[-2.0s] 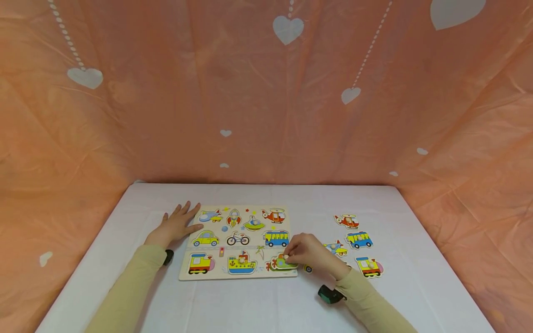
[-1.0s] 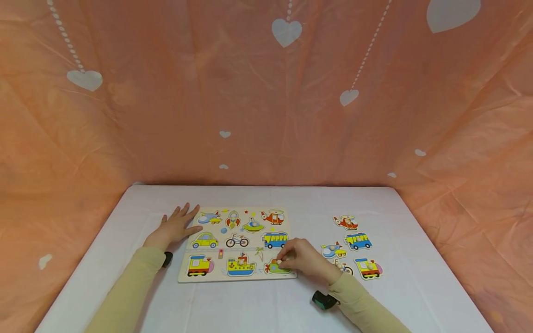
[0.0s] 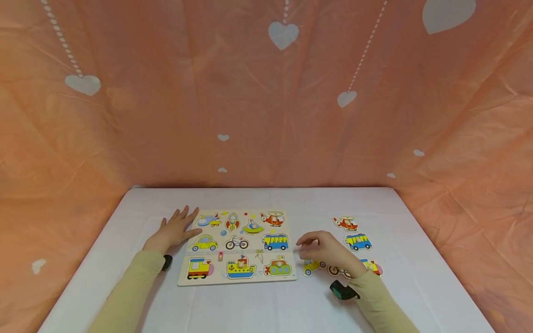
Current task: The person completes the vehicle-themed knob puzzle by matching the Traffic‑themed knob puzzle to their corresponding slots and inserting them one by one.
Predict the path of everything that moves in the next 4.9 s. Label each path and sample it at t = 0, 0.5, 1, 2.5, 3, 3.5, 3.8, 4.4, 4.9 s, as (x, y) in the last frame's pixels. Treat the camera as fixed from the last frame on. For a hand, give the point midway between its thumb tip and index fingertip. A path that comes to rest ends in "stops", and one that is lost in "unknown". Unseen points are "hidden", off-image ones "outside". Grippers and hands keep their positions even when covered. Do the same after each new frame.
right hand: (295, 252) (310, 246) (322, 244) (331, 248) (330, 250) (329, 250) stops

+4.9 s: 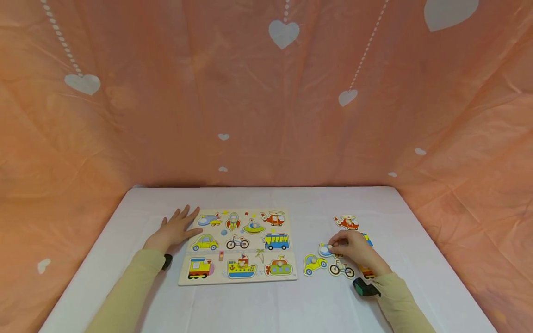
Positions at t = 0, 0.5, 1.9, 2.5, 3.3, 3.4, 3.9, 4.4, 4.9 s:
blue and white airplane puzzle piece: (329, 251) (323, 239) (292, 226) (271, 225) (236, 222) (233, 223) (222, 223) (217, 222) (214, 222)
right hand: (326, 248) (321, 238) (289, 224) (268, 222) (233, 219) (229, 220) (219, 220) (214, 219) (211, 218)

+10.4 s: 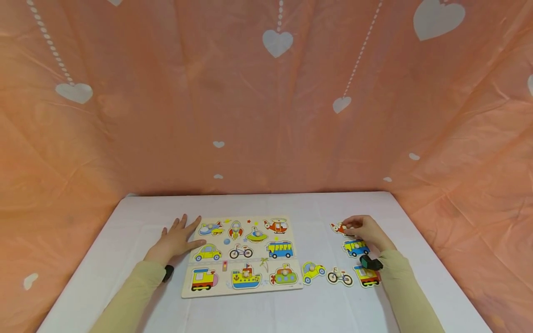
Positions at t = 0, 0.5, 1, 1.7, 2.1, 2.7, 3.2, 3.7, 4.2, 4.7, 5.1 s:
red helicopter puzzle piece: (343, 228) (343, 229) (340, 228) (319, 226) (304, 226) (286, 227) (279, 226) stops
right hand: (339, 228) (339, 228) (337, 227) (315, 224) (300, 225) (283, 224) (274, 224) stops

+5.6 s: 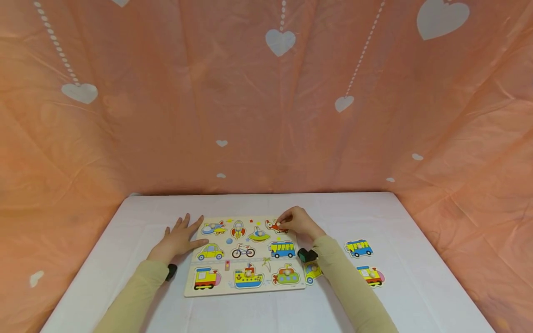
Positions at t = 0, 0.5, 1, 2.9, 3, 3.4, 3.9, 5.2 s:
right hand: (274, 225) (274, 225) (274, 225) (313, 253) (313, 254) (312, 264) (311, 267) (315, 263)

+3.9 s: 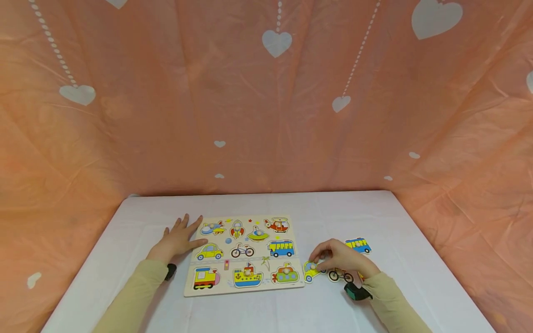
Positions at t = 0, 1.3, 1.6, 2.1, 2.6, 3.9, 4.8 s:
yellow car puzzle piece: (314, 269) (316, 264) (316, 258) (311, 250) (298, 243) (241, 245) (213, 254)
right hand: (310, 266) (313, 262) (314, 257) (309, 248) (295, 242) (238, 241) (212, 251)

